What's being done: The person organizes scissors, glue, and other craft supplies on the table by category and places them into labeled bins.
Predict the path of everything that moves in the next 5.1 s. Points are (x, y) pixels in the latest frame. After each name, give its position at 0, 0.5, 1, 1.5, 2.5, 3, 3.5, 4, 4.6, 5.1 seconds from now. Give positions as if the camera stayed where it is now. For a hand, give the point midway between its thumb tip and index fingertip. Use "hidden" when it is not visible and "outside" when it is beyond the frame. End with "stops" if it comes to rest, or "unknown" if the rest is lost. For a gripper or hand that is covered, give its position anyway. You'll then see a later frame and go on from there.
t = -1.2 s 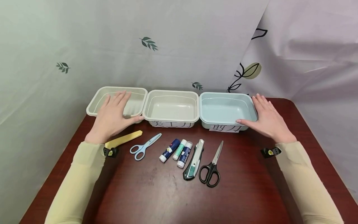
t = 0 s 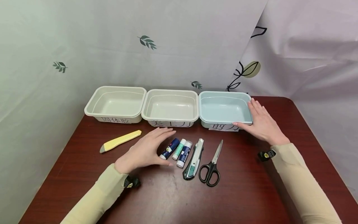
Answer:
dark blue glue stick with blue cap: (169, 150) (170, 149) (170, 148) (169, 148) (159, 124) (140, 107) (129, 93) (135, 108) stops
left hand: (171, 149) (170, 149) (169, 148) (168, 147) (155, 125) (136, 105) (124, 92) (122, 92) (128, 89) (144, 91)

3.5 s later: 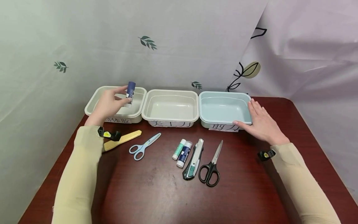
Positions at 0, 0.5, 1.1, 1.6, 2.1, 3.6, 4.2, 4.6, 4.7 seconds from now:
dark blue glue stick with blue cap: (130, 93) (136, 108) stops
left hand: (125, 92) (123, 92) (128, 89) (144, 91) (160, 106) (180, 145) (177, 145) stops

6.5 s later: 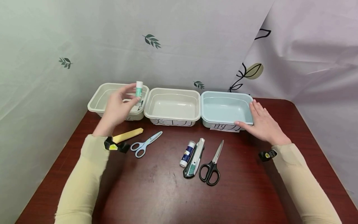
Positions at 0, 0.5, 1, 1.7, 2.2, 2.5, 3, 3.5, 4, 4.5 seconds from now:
green and white glue stick: (139, 93) (128, 90) (127, 95) (131, 106) stops
left hand: (134, 90) (123, 86) (122, 93) (122, 89) (131, 87) (139, 89) (152, 96) (162, 103) (171, 114) (177, 125)

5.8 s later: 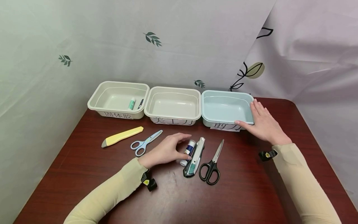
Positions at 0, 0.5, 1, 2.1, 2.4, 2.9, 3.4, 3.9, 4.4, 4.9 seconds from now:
blue glue stick with white ends: (188, 152) (188, 153) (188, 153) (184, 143) (179, 133) (163, 121) (145, 106) (128, 93) (125, 104) (125, 104)
left hand: (188, 148) (189, 153) (188, 153) (184, 142) (178, 133) (162, 119) (143, 104) (125, 92) (116, 88) (118, 92)

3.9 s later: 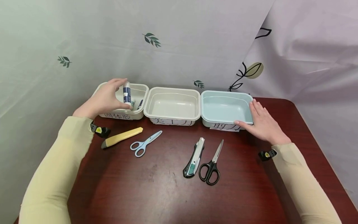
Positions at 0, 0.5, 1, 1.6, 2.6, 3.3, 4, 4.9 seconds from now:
blue glue stick with white ends: (127, 94) (131, 105) stops
left hand: (125, 93) (115, 89) (117, 93) (127, 97) (133, 117) (122, 135) (118, 138) (118, 137)

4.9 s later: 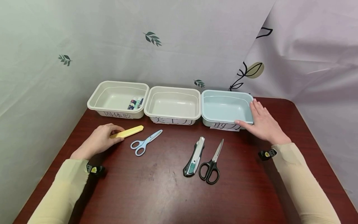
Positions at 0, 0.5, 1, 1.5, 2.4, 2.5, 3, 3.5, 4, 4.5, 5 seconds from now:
yellow utility knife: (123, 134) (127, 131) (136, 130) (150, 128) (166, 103) (166, 102) (173, 100) (176, 107) stops
left hand: (119, 136) (123, 133) (132, 132) (146, 129) (160, 105) (160, 103) (167, 97) (163, 82) (165, 83) (174, 89) (185, 107)

